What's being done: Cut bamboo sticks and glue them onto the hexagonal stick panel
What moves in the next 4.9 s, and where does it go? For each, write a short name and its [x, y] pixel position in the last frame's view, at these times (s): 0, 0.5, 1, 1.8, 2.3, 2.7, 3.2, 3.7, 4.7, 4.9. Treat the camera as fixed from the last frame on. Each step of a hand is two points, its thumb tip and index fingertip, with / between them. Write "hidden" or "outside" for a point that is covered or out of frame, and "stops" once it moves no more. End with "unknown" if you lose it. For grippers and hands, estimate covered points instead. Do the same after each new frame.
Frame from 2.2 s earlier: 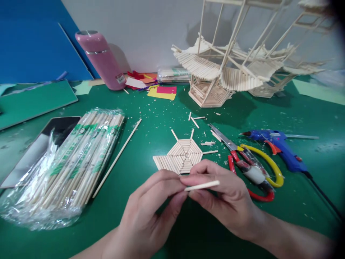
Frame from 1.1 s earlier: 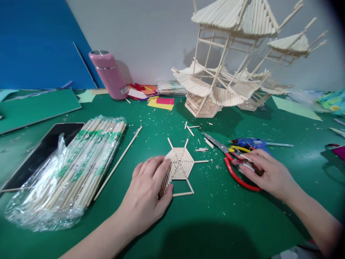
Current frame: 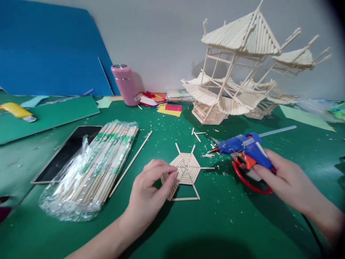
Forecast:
blue hot glue gun: [245, 147] [217, 158] [224, 154] [237, 149] [238, 150] [247, 151] [263, 142] [244, 142] [224, 143] [223, 144]
short bamboo stick: [261, 150] [234, 159] [239, 156] [252, 151] [253, 152] [262, 154] [280, 144] [262, 143] [237, 142] [228, 156]
left hand: [176, 174]/[180, 174] [176, 179]/[177, 174] [172, 172]/[174, 179] [172, 170]/[173, 176] [166, 162]/[167, 167] [166, 151]/[167, 154] [213, 169]/[216, 177] outside [172, 174]/[174, 176] [171, 174]/[175, 174]
right hand: [254, 164]/[253, 164] [227, 175]/[226, 172] [231, 170]/[229, 171] [242, 165]/[238, 161] [243, 167]/[240, 165] [252, 168]/[248, 166] [270, 161]/[265, 158] [254, 159]/[252, 158] [231, 152]/[232, 144] [230, 163]/[219, 156]

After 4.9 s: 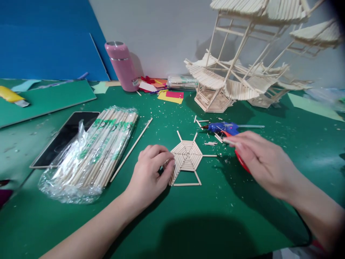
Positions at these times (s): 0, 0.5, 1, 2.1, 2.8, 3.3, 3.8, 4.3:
short bamboo stick: [232, 142] [193, 174] [192, 172] [199, 172] [200, 172] [199, 172] [198, 172] [195, 173]
left hand: [172, 160]/[176, 160] [172, 162]/[176, 157] [175, 166]/[183, 165] [183, 169]/[184, 172] stops
right hand: [234, 149]/[222, 143] [201, 176]/[195, 175] [200, 175]/[197, 176] [201, 174]/[198, 167] [203, 174]/[199, 173] [201, 174]/[198, 173] [202, 174]/[199, 174] [202, 173]/[201, 177]

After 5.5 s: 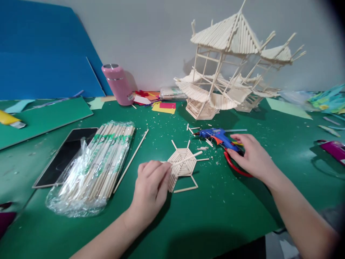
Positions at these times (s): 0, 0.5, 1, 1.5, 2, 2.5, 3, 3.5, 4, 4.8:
blue hot glue gun: [219, 137] [252, 128] [256, 135] stops
red and yellow scissors: [234, 159] [234, 159] [234, 159] [235, 151] [227, 172] [208, 177] [209, 180] [210, 182] [212, 187] [214, 186]
short bamboo stick: [186, 158] [178, 150] [174, 150] [174, 148] [179, 134] [189, 149] [194, 152] [194, 153] [198, 156] [205, 161]
left hand: [169, 172]/[174, 170] [163, 164]/[168, 165] [164, 164]/[167, 164] [163, 163]/[166, 163] [169, 152]/[174, 159] [174, 164]/[180, 166] [176, 168]/[182, 171] [177, 170]/[183, 173] [179, 173]/[187, 177] [182, 172]/[184, 183]
right hand: [229, 149]/[230, 139] [258, 138]/[258, 129] [265, 146]/[265, 138] [245, 163]/[240, 153] [226, 193]/[223, 168] [213, 198]/[208, 168] [213, 199]/[206, 172] [213, 201]/[205, 177] [216, 205]/[210, 187] [216, 197]/[210, 180]

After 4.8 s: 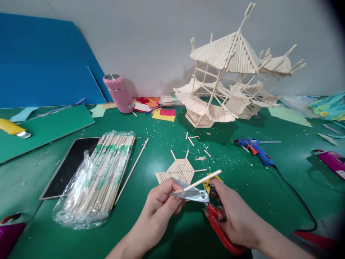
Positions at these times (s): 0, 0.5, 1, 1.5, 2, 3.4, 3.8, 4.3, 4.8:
red and yellow scissors: [210, 202] [211, 203] [210, 200] [211, 201] [209, 200] [212, 202] [238, 177] [246, 177] [246, 177]
short bamboo stick: [202, 181] [201, 180] [199, 176] [200, 179] [196, 174] [197, 174] [191, 167] [195, 187] [193, 189]
left hand: [180, 192]/[182, 203] [179, 193]/[181, 204] [182, 189]/[184, 201] [184, 191]/[185, 204] [182, 189]/[184, 202] [183, 190]/[185, 197] [178, 179]/[182, 188] [188, 193]/[192, 197] [186, 190]/[191, 195]
right hand: [213, 211]/[207, 195] [211, 214]/[209, 199] [212, 214]/[208, 201] [210, 216]/[208, 201] [210, 216]/[209, 204] [207, 216]/[211, 202] [234, 186]/[237, 174] [204, 191]/[197, 182] [197, 194]/[195, 205]

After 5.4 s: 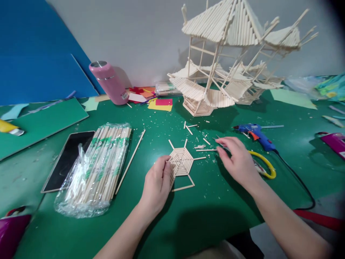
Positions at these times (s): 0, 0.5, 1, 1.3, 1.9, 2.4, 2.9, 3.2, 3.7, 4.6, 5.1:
blue hot glue gun: [255, 133] [254, 133] [259, 128] [250, 139] [222, 176] [214, 184] [212, 183] [212, 183] [213, 182] [219, 183] [226, 182]
right hand: [220, 150]/[216, 144] [257, 145]/[261, 137] [261, 136]/[261, 135] [253, 143]/[248, 143] [227, 197]/[225, 197] [220, 201]/[214, 192] [218, 201]/[211, 193] [217, 200]/[212, 192] [218, 199]/[212, 192] [224, 199]/[218, 191] [230, 200]/[224, 191]

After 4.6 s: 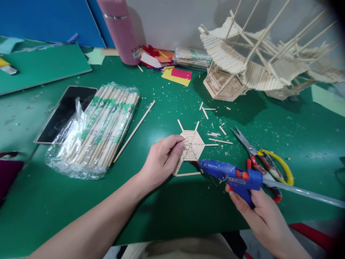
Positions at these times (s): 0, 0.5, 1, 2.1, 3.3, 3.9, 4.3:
blue hot glue gun: [235, 178] [243, 179] [244, 178] [226, 176] [241, 174] [244, 172] [245, 170]
right hand: [233, 195]/[228, 185] [240, 197]/[234, 186] [240, 196]/[235, 187] [225, 196]/[220, 184] [240, 194]/[234, 187] [243, 190]/[236, 185] [243, 187]/[243, 194]

